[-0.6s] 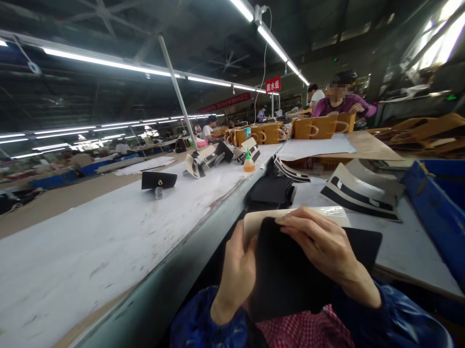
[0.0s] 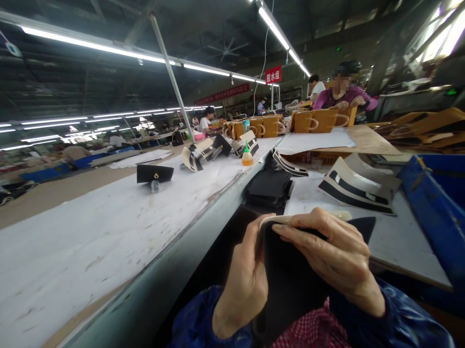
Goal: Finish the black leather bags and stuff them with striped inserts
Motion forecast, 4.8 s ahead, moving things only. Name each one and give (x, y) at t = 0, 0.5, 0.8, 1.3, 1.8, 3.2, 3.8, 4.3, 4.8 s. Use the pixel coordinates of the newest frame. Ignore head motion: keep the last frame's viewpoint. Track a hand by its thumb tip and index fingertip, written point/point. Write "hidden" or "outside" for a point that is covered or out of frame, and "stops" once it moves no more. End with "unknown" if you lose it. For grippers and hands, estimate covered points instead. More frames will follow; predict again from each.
black bag panel with striped beige back and wrapped handle: (305, 220) (275, 220) (272, 222) (272, 221) (270, 225) (266, 231) (264, 237) (289, 233) (288, 219)
black lining sheet: (298, 276) (299, 280) (294, 281) (291, 267) (291, 266) (274, 264) (282, 268) (277, 267) (272, 263)
left hand: (269, 242)/(274, 212) (270, 240)/(279, 214) (264, 237)/(276, 220) (255, 229)/(265, 225) (255, 234)/(265, 230) (246, 246)/(259, 237) (251, 249)/(263, 239) (249, 241)/(252, 232) (257, 243)/(266, 239)
right hand: (288, 232)/(277, 230) (288, 231)/(277, 230) (286, 232)/(272, 229) (278, 224)/(279, 218) (280, 221)/(286, 228) (273, 228)/(274, 230) (275, 228)/(268, 232) (264, 234)/(259, 237) (281, 229)/(278, 226)

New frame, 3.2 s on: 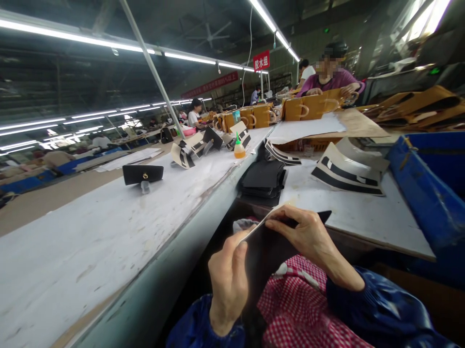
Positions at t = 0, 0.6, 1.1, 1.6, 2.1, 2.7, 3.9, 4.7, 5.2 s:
black bag panel with striped beige back and wrapped handle: (260, 224) (258, 231) (284, 223) (282, 210) (282, 214) (287, 203) (279, 207) (272, 216) (282, 202)
black lining sheet: (269, 256) (277, 260) (273, 259) (268, 255) (273, 257) (260, 245) (280, 247) (284, 238) (285, 239)
left hand: (240, 242)/(252, 231) (245, 244)/(256, 233) (244, 235)/(246, 226) (251, 237)/(260, 232) (252, 239)/(263, 231) (244, 227)/(245, 210) (252, 241)/(261, 226) (260, 227)/(267, 223) (263, 221)/(269, 230)
right hand: (267, 220)/(268, 222) (268, 220)/(262, 225) (258, 227)/(253, 230) (275, 220)/(272, 218) (274, 221)/(268, 221) (268, 221)/(260, 215) (305, 195)/(310, 201) (309, 201)/(310, 208) (296, 208)/(297, 210)

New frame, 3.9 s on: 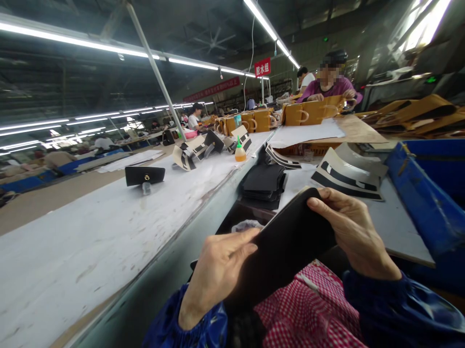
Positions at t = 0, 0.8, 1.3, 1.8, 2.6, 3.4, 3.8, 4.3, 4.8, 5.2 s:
black bag panel with striped beige back and wrapped handle: (280, 210) (272, 218) (282, 205) (265, 240) (278, 209) (275, 208) (281, 216) (291, 227) (322, 286) (257, 241)
black lining sheet: (280, 249) (285, 240) (285, 241) (280, 244) (282, 245) (285, 252) (292, 257) (296, 259) hidden hidden
left hand: (253, 243)/(261, 228) (261, 229)/(268, 225) (264, 223)/(269, 232) (256, 225)/(260, 229) (259, 235)/(264, 239) (271, 228)/(275, 223) (274, 228)/(278, 248) (283, 237)/(293, 245) (300, 237)/(303, 243) (210, 224)/(240, 199)
right hand: (305, 198)/(310, 205) (308, 204)/(310, 211) (296, 211)/(297, 213) (366, 197)/(350, 217) (297, 209)/(301, 219) (294, 208)/(299, 221) (294, 215)/(308, 228) (292, 216)/(301, 231) (275, 234)/(274, 228) (282, 211)/(290, 216)

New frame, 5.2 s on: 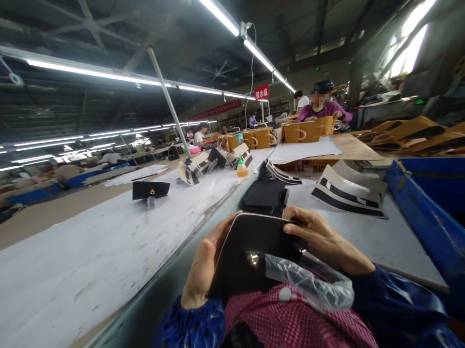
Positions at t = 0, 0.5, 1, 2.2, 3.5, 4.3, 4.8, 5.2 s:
black bag panel with striped beige back and wrapped handle: (258, 256) (260, 253) (263, 253) (265, 263) (272, 270) hidden hidden hidden
left hand: (214, 237)/(241, 214) (240, 233)/(234, 252) (250, 243)/(247, 234) (239, 249)/(239, 261) (212, 219)/(213, 212) (165, 215)/(160, 212) unknown
right hand: (281, 226)/(290, 231) (269, 227)/(264, 224) (257, 225)/(263, 233) (268, 232)/(274, 241) (323, 248)/(322, 252) unknown

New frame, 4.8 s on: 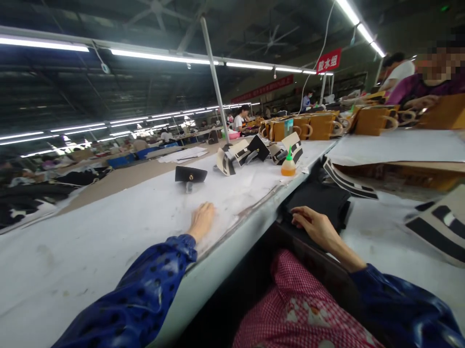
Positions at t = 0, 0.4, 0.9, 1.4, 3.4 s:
black bag panel with gold clasp and striped beige back: (190, 175) (190, 175) (187, 172) (185, 207) (185, 207)
right hand: (293, 214)/(290, 213) (236, 191)/(233, 191) (198, 178)/(200, 174) (206, 177)/(208, 181) (240, 158)/(240, 158)

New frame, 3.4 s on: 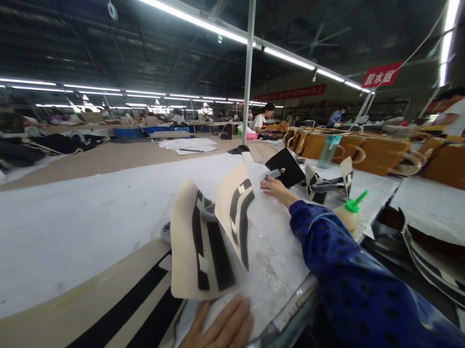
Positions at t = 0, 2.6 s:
black bag panel with gold clasp and wrapped handle: (285, 167) (291, 222)

